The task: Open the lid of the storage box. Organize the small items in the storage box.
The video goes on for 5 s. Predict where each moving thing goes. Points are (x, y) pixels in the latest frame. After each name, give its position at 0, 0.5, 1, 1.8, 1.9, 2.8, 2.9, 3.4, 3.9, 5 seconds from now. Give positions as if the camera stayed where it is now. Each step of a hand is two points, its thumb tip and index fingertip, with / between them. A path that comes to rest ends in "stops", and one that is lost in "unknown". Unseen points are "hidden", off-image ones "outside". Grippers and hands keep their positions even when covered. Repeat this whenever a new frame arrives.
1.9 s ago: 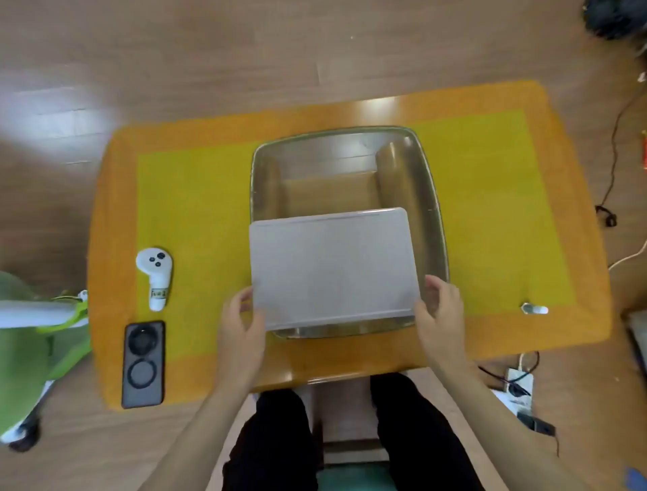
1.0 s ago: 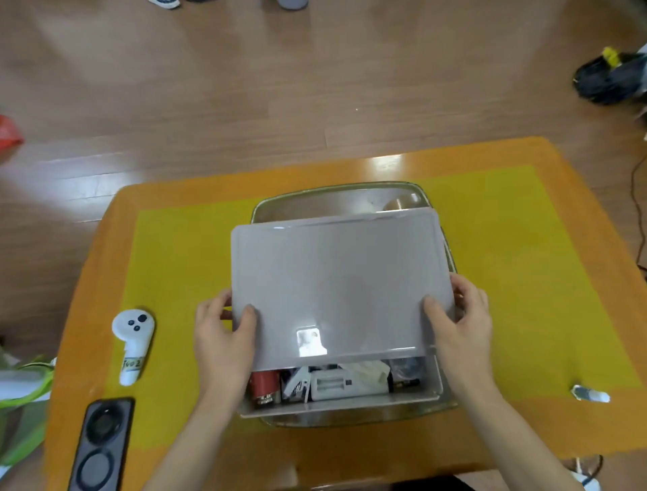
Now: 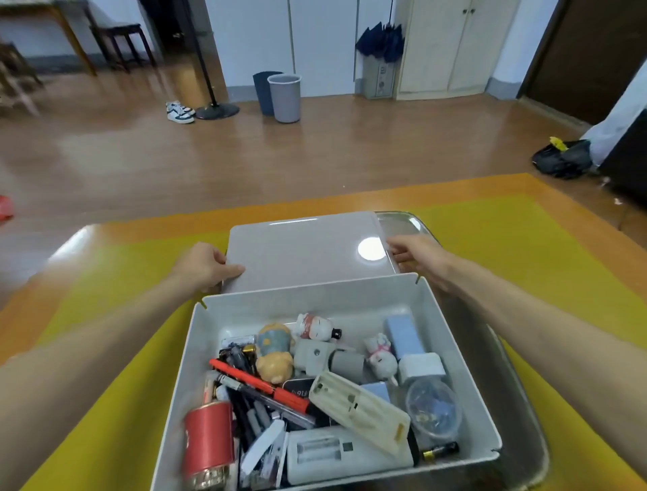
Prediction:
small clear bottle with white cap: outside outside (572, 389) (367, 305) (360, 309) (415, 331) (426, 335) (397, 344) (385, 320) (363, 342)
cream remote control: (359, 410) (359, 410) (359, 410) (359, 410) (359, 410) (359, 410) (367, 415) (338, 428) (334, 423) (334, 423)
left hand: (243, 267)/(225, 279) (306, 297)/(317, 312) (440, 423)/(434, 425) (297, 342)/(301, 316) (293, 342)/(297, 324) (350, 369)/(351, 340) (374, 434)/(382, 381) (352, 447)/(346, 390) (274, 345)/(282, 323) (345, 358)/(350, 326)
right hand: (386, 242)/(383, 250) (502, 317)/(488, 309) outside (367, 305)/(350, 305) (366, 314)/(348, 309) (398, 335)/(401, 324) (405, 335)/(416, 329) (385, 344)/(392, 337) (386, 311)/(379, 309) (404, 384)/(431, 364)

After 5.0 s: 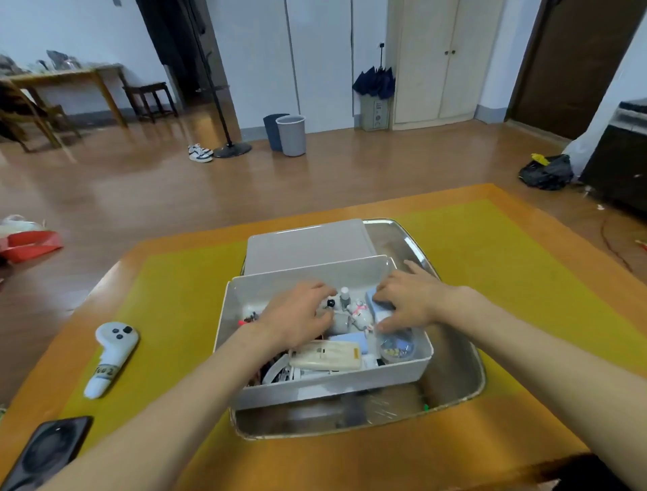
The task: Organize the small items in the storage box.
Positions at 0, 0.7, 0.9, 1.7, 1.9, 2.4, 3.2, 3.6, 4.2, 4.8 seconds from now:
light blue small carton: (377, 303) (377, 303) (377, 303) (367, 295) (365, 293) (363, 277) (371, 290) (377, 282) stops
left hand: (332, 307)/(336, 289) (350, 296)/(355, 294) (345, 294)/(354, 289) (315, 296)/(317, 289) (308, 306)/(309, 304) (315, 294)/(317, 291) (310, 299)/(316, 293) (352, 338)/(334, 336) (368, 336)/(346, 329) (358, 348)/(343, 341)
right hand: (375, 326)/(396, 315) (385, 318)/(399, 316) (387, 321)/(402, 316) (365, 291)/(379, 287) (368, 293)/(376, 289) (361, 280)/(358, 258) (378, 292)/(363, 277) (393, 308)/(403, 310) (394, 317)/(395, 314) (399, 312)/(399, 318)

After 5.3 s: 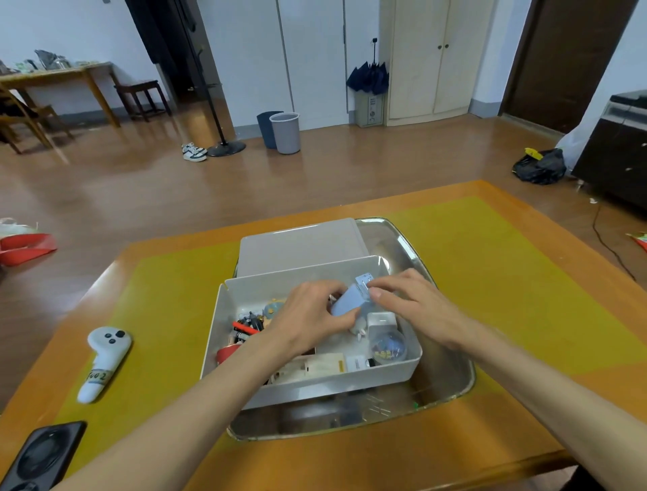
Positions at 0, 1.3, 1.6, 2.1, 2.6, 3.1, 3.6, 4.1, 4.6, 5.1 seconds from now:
light blue small carton: (351, 300) (407, 277) (408, 278) (374, 303) (366, 304) (352, 299) stops
white cube charger: (381, 322) (381, 320) (379, 315) (330, 334) (330, 340) (331, 340) (331, 341) (333, 340) (329, 340) (383, 331)
round clear tub of pins: (387, 347) (387, 347) (387, 347) (387, 347) (387, 347) (387, 348) (365, 302) (349, 303) (339, 298) (339, 298)
left hand: (356, 312)/(349, 305) (381, 322)/(381, 312) (378, 319)/(373, 317) (329, 337)/(329, 322) (333, 343)/(317, 337) (333, 342)/(328, 327) (333, 341)/(326, 330) (326, 340)/(324, 327) (294, 327)/(300, 315) (303, 318)/(309, 308)
right hand: (373, 291)/(364, 285) (406, 276)/(417, 271) (408, 275)/(418, 271) (362, 306)/(386, 293) (376, 317)/(377, 291) (369, 338)/(369, 316) (355, 323)/(359, 289) (347, 321)/(334, 276) (328, 335)/(319, 328) (391, 323)/(382, 322)

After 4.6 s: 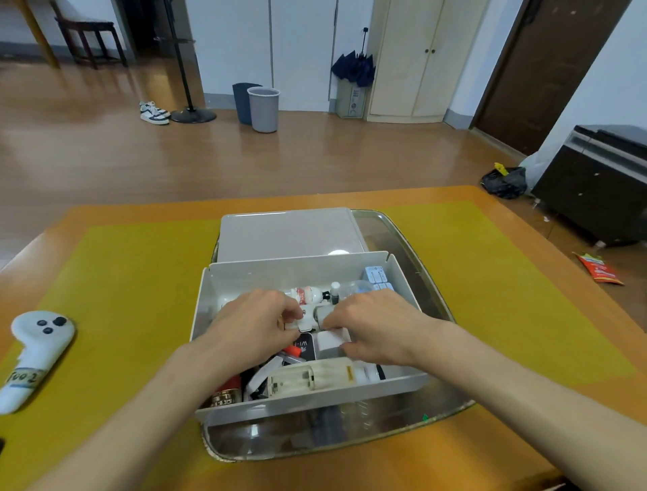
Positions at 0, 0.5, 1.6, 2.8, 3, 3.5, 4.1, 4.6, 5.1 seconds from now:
small clear bottle with white cap: (335, 292) (335, 292) (335, 292) (335, 292) (335, 292) (335, 292) (335, 293) (336, 294) (362, 317)
white cube charger: (332, 342) (388, 334) hidden hidden (389, 335) stops
round clear tub of pins: (355, 292) (355, 292) (337, 322) (335, 341) stops
white and pink rabbit figurine: (360, 328) (360, 328) hidden (364, 312) (359, 272) (335, 265) (316, 290) stops
white figurine with black hat: (308, 296) (308, 296) (308, 296) (314, 288) (307, 273) (295, 278) (297, 291) (309, 289) (321, 288)
left hand: (297, 325)/(302, 312) (308, 316)/(313, 304) (300, 313)/(302, 302) (321, 291)/(311, 278) (312, 284)/(314, 261) (308, 285)/(295, 267) (301, 296)/(297, 280) (309, 275)/(300, 270) (320, 280)/(327, 272)
right hand: (339, 338)/(327, 329) (407, 328)/(397, 325) (340, 344)/(338, 318) (366, 327)/(358, 304) (363, 286)/(360, 271) (336, 255)/(339, 269) (314, 273)/(332, 285) (334, 283)/(330, 273) (359, 310)/(361, 303)

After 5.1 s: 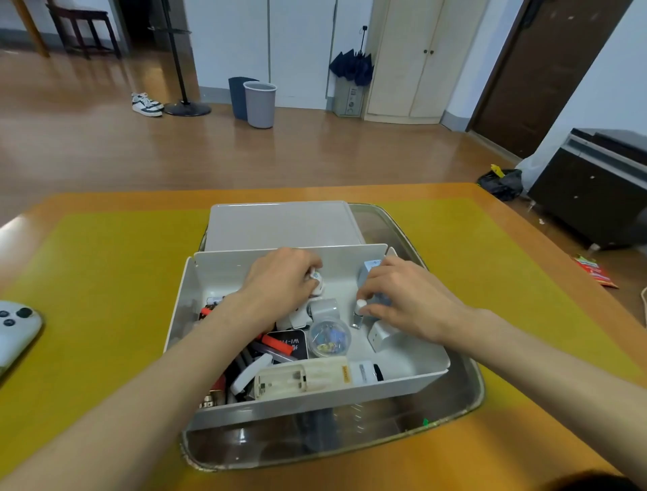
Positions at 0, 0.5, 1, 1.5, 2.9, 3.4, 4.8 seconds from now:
white and pink rabbit figurine: (311, 283) (311, 283) (346, 275) (347, 277) (353, 277) (355, 272) (355, 272)
white figurine with black hat: (315, 281) (288, 287) (297, 284) (324, 280) (333, 276) stops
orange and blue figurine: (261, 318) (261, 318) (261, 318) (261, 318) (261, 318) (261, 318) (275, 287)
left hand: (314, 273)/(322, 265) (287, 266)/(297, 250) (301, 281)/(301, 263) (327, 274)/(324, 262) (333, 268)/(334, 262) (265, 291)/(269, 283) (285, 309)/(278, 264)
right hand: (356, 306)/(358, 298) (339, 274)/(313, 258) (354, 271)/(348, 260) (353, 266)/(348, 262) (367, 261)/(348, 258) (362, 254)/(348, 249) (325, 307)/(314, 302)

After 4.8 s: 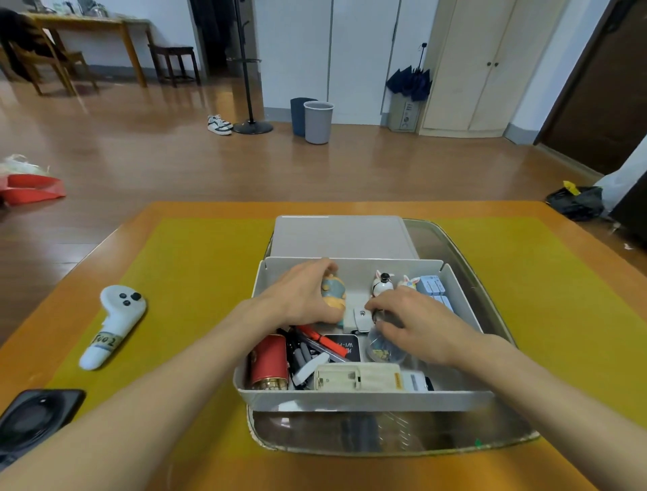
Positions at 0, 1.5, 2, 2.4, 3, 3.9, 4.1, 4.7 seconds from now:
orange and blue figurine: (333, 294) (332, 293) (337, 309) (337, 302) (338, 293) (371, 302) (379, 306) (373, 307)
gray and white cylindrical gadget: (359, 320) (359, 320) (359, 320) (359, 320) (359, 320) hidden hidden (339, 312)
left hand: (341, 314)/(336, 272) (337, 270)/(307, 284) (338, 293)/(315, 291) (334, 304)/(344, 292) (317, 291)/(347, 282) (351, 299)/(378, 286) (354, 299)/(375, 272) (332, 313)/(331, 304)
right hand: (379, 316)/(368, 310) (362, 296)/(360, 294) (382, 307)/(369, 295) (399, 309)/(376, 307) (382, 316)/(365, 308) (409, 307)/(397, 305) (406, 313)/(395, 308) (391, 300)/(386, 311)

